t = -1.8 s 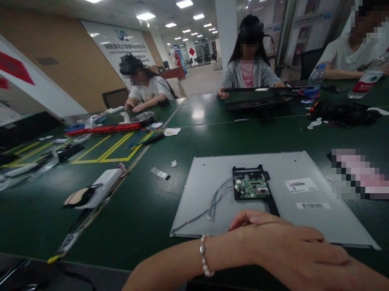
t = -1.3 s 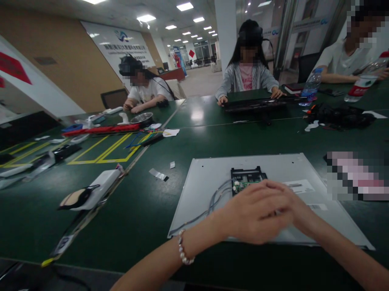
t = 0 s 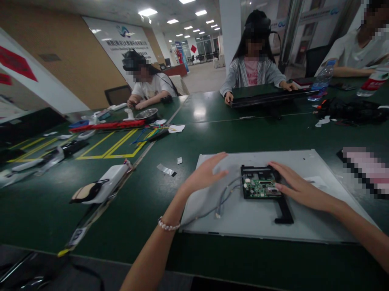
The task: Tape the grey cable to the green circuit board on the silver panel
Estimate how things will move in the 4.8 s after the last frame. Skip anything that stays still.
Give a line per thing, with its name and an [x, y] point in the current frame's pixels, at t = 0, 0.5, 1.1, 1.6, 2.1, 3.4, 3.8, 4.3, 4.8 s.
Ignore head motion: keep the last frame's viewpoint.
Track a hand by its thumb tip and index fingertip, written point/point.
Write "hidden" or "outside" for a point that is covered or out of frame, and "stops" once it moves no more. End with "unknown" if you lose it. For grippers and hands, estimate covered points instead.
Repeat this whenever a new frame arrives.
small white tape piece: [179, 160] [180, 161] [180, 159] [223, 157] [265, 165] [257, 164] [257, 165] [260, 166] [260, 166]
left hand: [225, 175]/[226, 156] [180, 164]/[181, 160] [179, 162]/[181, 161] [219, 161]/[223, 161] [257, 167]/[259, 162] [252, 201]/[250, 160] [251, 200]/[251, 160] [230, 171]/[226, 148] [170, 164]/[165, 159]
right hand: [277, 187]/[269, 164] [278, 181]/[272, 158] [281, 169]/[275, 155] [281, 169]/[275, 155] [266, 169]/[262, 164] [266, 167]/[260, 169] [264, 169]/[258, 168] [266, 168]/[259, 166] [270, 170]/[263, 167]

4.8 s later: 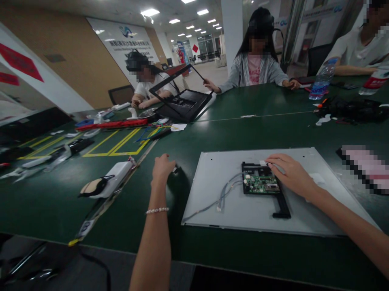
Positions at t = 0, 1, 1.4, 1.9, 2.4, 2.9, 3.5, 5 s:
long white tape strip: [174, 169] [207, 160] [228, 190] [225, 186] [227, 188] [226, 189] [228, 190] [225, 189]
left hand: [173, 162]/[168, 157] [205, 158]/[206, 157] [221, 182]/[223, 180] [216, 181]/[220, 177] [224, 189]/[223, 187] [223, 187]/[221, 189] [226, 192]/[221, 189] [221, 165]/[222, 167]
right hand: [271, 167]/[264, 164] [266, 174]/[257, 165] [249, 204]/[236, 188] [239, 224]/[229, 203] [235, 227]/[226, 201] [233, 231]/[226, 204] [233, 229]/[226, 204] [300, 172]/[299, 160]

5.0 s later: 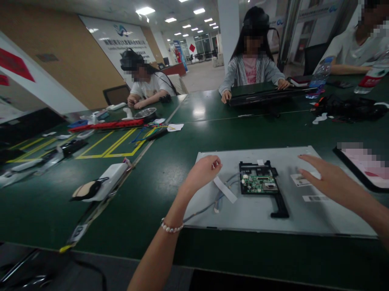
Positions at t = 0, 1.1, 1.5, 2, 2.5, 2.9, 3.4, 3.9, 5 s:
silver panel: [270, 188] [270, 188] [270, 188] [270, 188] [260, 185] [247, 184] [224, 185] [201, 180] [194, 178]
green circuit board in black bracket: [258, 180] [258, 180] [258, 180] [258, 180] [249, 177] [237, 177] [220, 175] [198, 173] [190, 171]
grey cable: [216, 200] [216, 200] [216, 200] [216, 200] [207, 196] [175, 207] [179, 192] [157, 189] [151, 186]
small white tape piece: [261, 162] [261, 162] [261, 162] [261, 162] [252, 161] [242, 160] [223, 160] [207, 159] [199, 157]
long white tape strip: [225, 190] [226, 188] [226, 188] [226, 188] [218, 187] [211, 190] [185, 185] [159, 182] [155, 176]
left hand: [221, 165]/[221, 168] [214, 178]/[219, 178] [214, 183]/[218, 186] [217, 183]/[223, 186] [211, 178]/[211, 183] [226, 164]/[226, 161] [237, 170]/[235, 159] [234, 172]/[232, 162] [219, 170]/[216, 158]
right hand: [300, 171]/[299, 158] [327, 183]/[324, 172] [326, 186]/[322, 175] [326, 187]/[321, 175] [320, 190]/[314, 176] [302, 210]/[294, 183] [273, 207]/[266, 183] [241, 199]/[239, 178] [230, 212]/[223, 186]

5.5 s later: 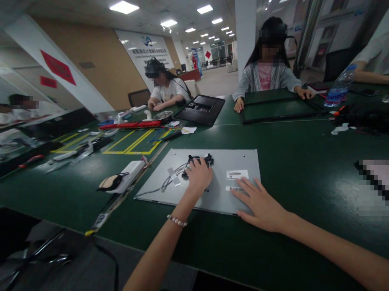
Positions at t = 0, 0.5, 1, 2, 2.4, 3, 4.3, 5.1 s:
green circuit board in black bracket: [198, 169] [191, 160] stops
small white tape piece: [205, 155] hidden hidden [176, 152] hidden hidden [177, 153] [187, 149]
long white tape strip: [174, 176] [174, 176] [174, 176] [173, 177] [178, 145] [188, 144] [185, 147] [185, 147]
left hand: [208, 168]/[201, 159] [200, 156]/[194, 155] [190, 153]/[189, 154] [171, 170]/[172, 171] [174, 143]/[174, 142] [185, 145]/[189, 142] [174, 153]/[174, 146] [188, 148]/[191, 144]

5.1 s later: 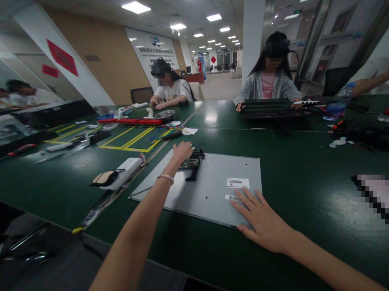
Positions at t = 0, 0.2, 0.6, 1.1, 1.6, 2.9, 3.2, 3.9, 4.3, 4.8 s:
silver panel: [205, 185] [205, 185] [205, 185] [213, 194] [224, 203] [280, 212] [283, 212] [282, 210] stops
green circuit board in black bracket: [190, 162] [190, 162] [190, 162] [192, 168] [198, 174] [241, 178] [243, 178] [250, 182] [266, 193] [265, 195]
grey cable: [141, 192] [141, 192] [141, 192] [165, 185] [169, 195] [214, 201] [216, 202] [219, 206] [225, 212] [222, 213]
left hand: [189, 149]/[192, 146] [179, 147]/[178, 144] [166, 159]/[168, 157] [168, 162]/[169, 160] [168, 169]/[169, 166] [210, 178]/[210, 170] [224, 182]/[214, 164] [243, 196]/[244, 163] [257, 212]/[256, 167] [251, 214]/[252, 171]

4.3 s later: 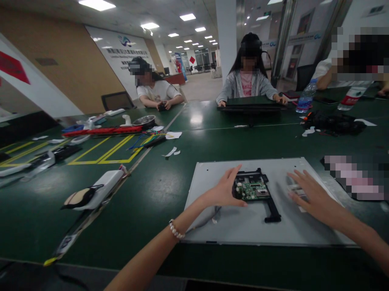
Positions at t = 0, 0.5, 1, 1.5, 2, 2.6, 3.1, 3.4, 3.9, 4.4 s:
small white tape piece: [177, 153] [177, 153] [177, 153] [177, 153] [178, 154] [177, 163] [224, 160] [259, 173] [264, 165] [253, 171]
left hand: [245, 206]/[240, 164] [240, 209]/[238, 168] [241, 210]/[237, 171] [211, 177]/[210, 156] [181, 160]/[177, 155] [175, 165]/[176, 164] [220, 165]/[219, 168] [259, 173]/[262, 174] [247, 200]/[245, 166] [242, 209]/[244, 169]
right hand: [291, 195]/[289, 176] [263, 198]/[257, 169] [264, 199]/[257, 172] [264, 202]/[253, 181] [265, 200]/[255, 179] [265, 200]/[255, 180] [269, 188]/[261, 171] [269, 176]/[264, 166] [268, 168]/[261, 167] [259, 174]/[253, 174]

